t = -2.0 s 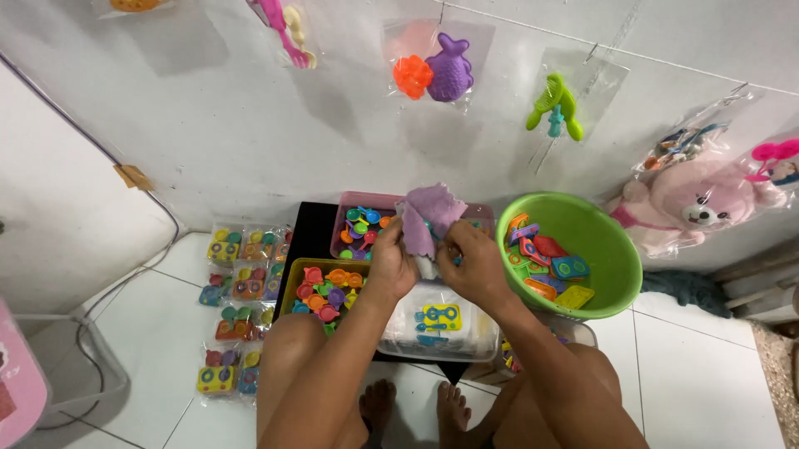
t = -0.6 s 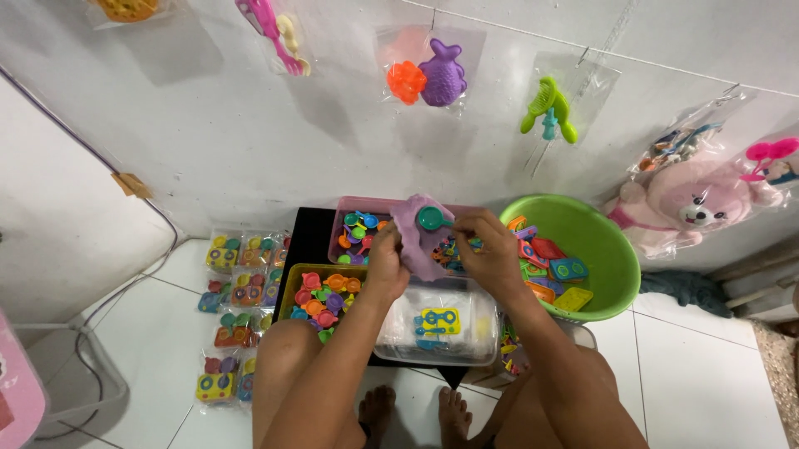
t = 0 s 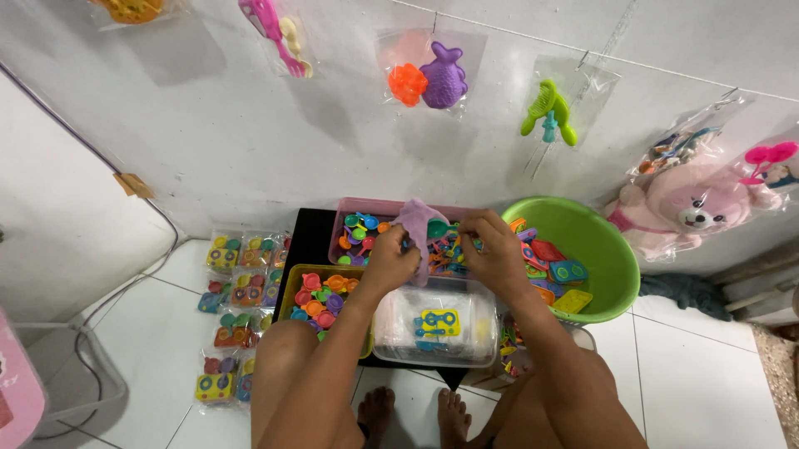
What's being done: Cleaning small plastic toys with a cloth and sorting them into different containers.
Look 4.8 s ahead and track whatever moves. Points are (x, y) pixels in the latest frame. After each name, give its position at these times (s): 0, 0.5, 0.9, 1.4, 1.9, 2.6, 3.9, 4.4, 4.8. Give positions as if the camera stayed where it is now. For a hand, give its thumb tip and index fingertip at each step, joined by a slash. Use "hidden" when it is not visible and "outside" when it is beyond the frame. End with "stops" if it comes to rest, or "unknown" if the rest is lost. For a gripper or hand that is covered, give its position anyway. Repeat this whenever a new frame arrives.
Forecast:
lilac cleaning cloth: (416, 227) (425, 231) (428, 243) (407, 215) (419, 222) (423, 215) (436, 195) (441, 182) (434, 187)
teal toy frying pan: (438, 229) (429, 225) (426, 222) (422, 218) (427, 220) (434, 223) hidden hidden (444, 187)
left hand: (418, 251)/(418, 249) (424, 231)/(425, 238) (431, 253)/(429, 262) (414, 224)/(412, 236) (428, 240)/(419, 247) (430, 235)/(424, 242) (430, 204)/(426, 219) (443, 189)/(442, 192) (432, 195)/(434, 208)
right hand: (462, 228)/(459, 231) (449, 236)/(450, 229) (445, 248)/(442, 240) (442, 237)/(445, 231) (446, 242)/(447, 236) (449, 233)/(451, 231) (461, 214)/(463, 213) (466, 202)/(468, 202) (459, 214)/(461, 211)

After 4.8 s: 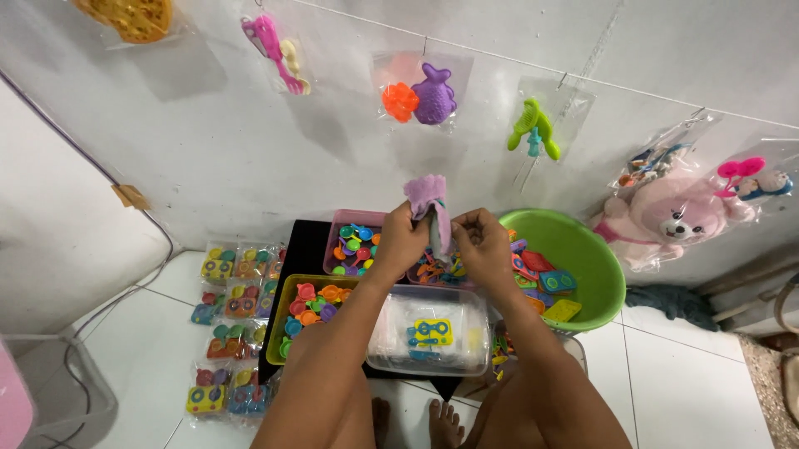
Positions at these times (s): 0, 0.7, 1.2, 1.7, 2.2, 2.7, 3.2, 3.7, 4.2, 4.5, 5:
lilac cleaning cloth: (429, 203) (430, 213) (440, 227) (431, 218) (426, 218) (426, 232) (425, 242) (437, 263) (430, 245) (417, 227) (415, 221)
teal toy frying pan: (439, 203) (440, 215) (437, 219) (434, 222) (431, 226) (431, 218) (442, 231) (458, 236) (437, 241) (417, 232) (417, 220)
left hand: (428, 211)/(430, 224) (433, 221)/(431, 231) (433, 250)/(429, 246) (425, 236)/(432, 233) (413, 224)/(424, 228) (428, 227)/(430, 259) (440, 245)/(422, 258) (446, 264)/(430, 278) (435, 258)/(438, 260) (415, 241)/(419, 242) (415, 238)/(420, 226)
right hand: (454, 229)/(455, 226) (446, 241)/(448, 238) (449, 248)/(447, 244) (452, 246)/(453, 244) (437, 249)/(437, 251) (446, 245)/(445, 245) (451, 237)/(452, 231) (466, 228)/(465, 223) (441, 243)/(441, 240) stops

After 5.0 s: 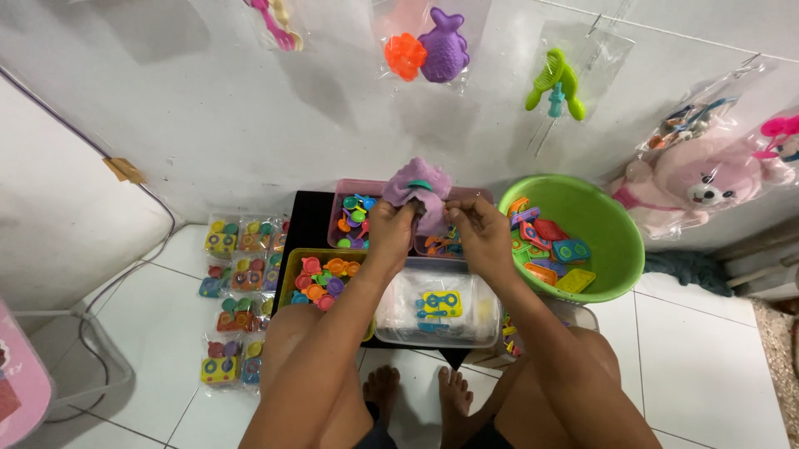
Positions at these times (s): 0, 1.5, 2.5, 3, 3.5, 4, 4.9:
lilac cleaning cloth: (418, 187) (442, 206) (400, 216) (333, 223) (278, 215) (287, 215) (281, 229)
teal toy frying pan: (421, 186) hidden (465, 233) (439, 285) (432, 282) stops
left hand: (419, 205)/(424, 192) (442, 215)/(442, 207) (378, 220)/(377, 216) (299, 233)/(310, 222) (237, 234)/(253, 212) (256, 227)/(270, 204) (294, 246)/(303, 231)
right hand: (451, 211)/(447, 206) (456, 220)/(459, 214) (484, 239)/(486, 236) (455, 282)/(457, 276) (366, 307)/(362, 302) (312, 246)/(304, 242) (342, 281)/(340, 271)

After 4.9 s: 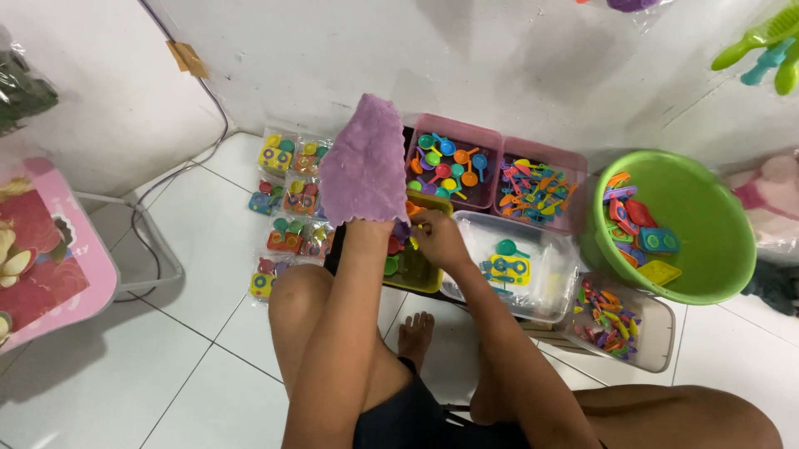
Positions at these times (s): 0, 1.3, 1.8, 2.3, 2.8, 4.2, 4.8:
lilac cleaning cloth: (366, 165) (461, 234) (499, 272) (494, 286) (498, 289) (491, 292) (484, 289)
small purple toy cup: hidden (511, 219) (534, 268) (530, 284) (525, 279) (516, 281) (521, 285)
left hand: (377, 186)/(388, 171) (445, 223)/(472, 212) (506, 264)/(508, 242) (498, 264)/(500, 256) (501, 266)/(500, 253) (497, 267)/(502, 253) (495, 262)/(492, 254)
right hand: (414, 233)/(411, 221) (500, 226)/(508, 203) (525, 275)/(532, 258) (518, 286)/(528, 265) (514, 286)/(531, 270) (505, 289)/(525, 274) (510, 291)/(525, 273)

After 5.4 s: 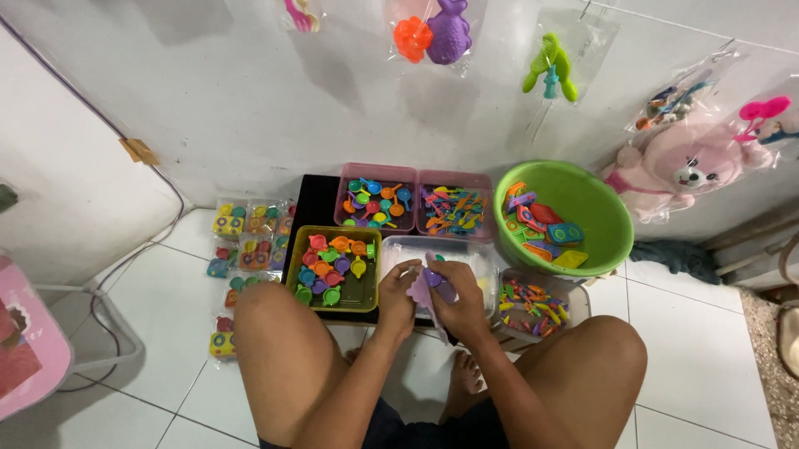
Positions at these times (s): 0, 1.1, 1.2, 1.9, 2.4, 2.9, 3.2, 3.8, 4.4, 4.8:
lilac cleaning cloth: (423, 294) (424, 295) (422, 290) (424, 265) (426, 298) (420, 278) (418, 272) (421, 278) (421, 290) (423, 258)
left hand: (418, 269)/(420, 259) (421, 269)/(414, 258) (421, 268)/(411, 256) (426, 269)/(430, 299) (427, 273)/(432, 276) (419, 263)/(428, 275) (425, 258)/(423, 280) (419, 264)/(430, 274) (417, 261)/(431, 271) (406, 259)/(422, 265)

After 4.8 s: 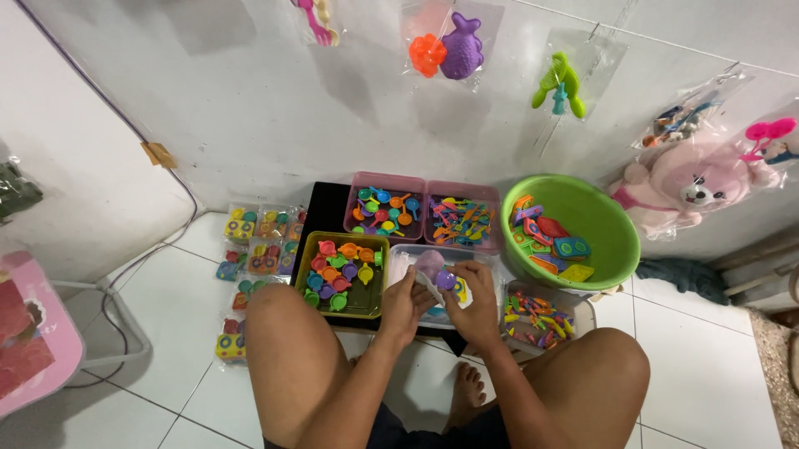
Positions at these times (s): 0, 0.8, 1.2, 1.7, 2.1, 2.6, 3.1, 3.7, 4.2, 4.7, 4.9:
lilac cleaning cloth: (428, 268) (422, 281) (423, 274) (426, 272) (423, 279) (423, 267) (421, 275) stops
left hand: (411, 268)/(426, 275) (428, 275)/(425, 284) (432, 271)/(431, 274) (433, 274)/(433, 280) (433, 269)/(432, 272) (432, 273)/(428, 266) (427, 273)/(424, 272) (429, 268)/(422, 270) (390, 268)/(413, 268) (424, 279)/(421, 280) (420, 280)/(423, 279)
right hand: (439, 290)/(448, 270) (435, 299)/(439, 273) (441, 291)/(441, 267) (437, 289)/(449, 270) (432, 294)/(439, 275) (440, 288)/(451, 269) (438, 295)/(436, 273) (434, 297)/(432, 276) (438, 289)/(447, 271) (441, 294)/(437, 270) (431, 296)/(439, 273)

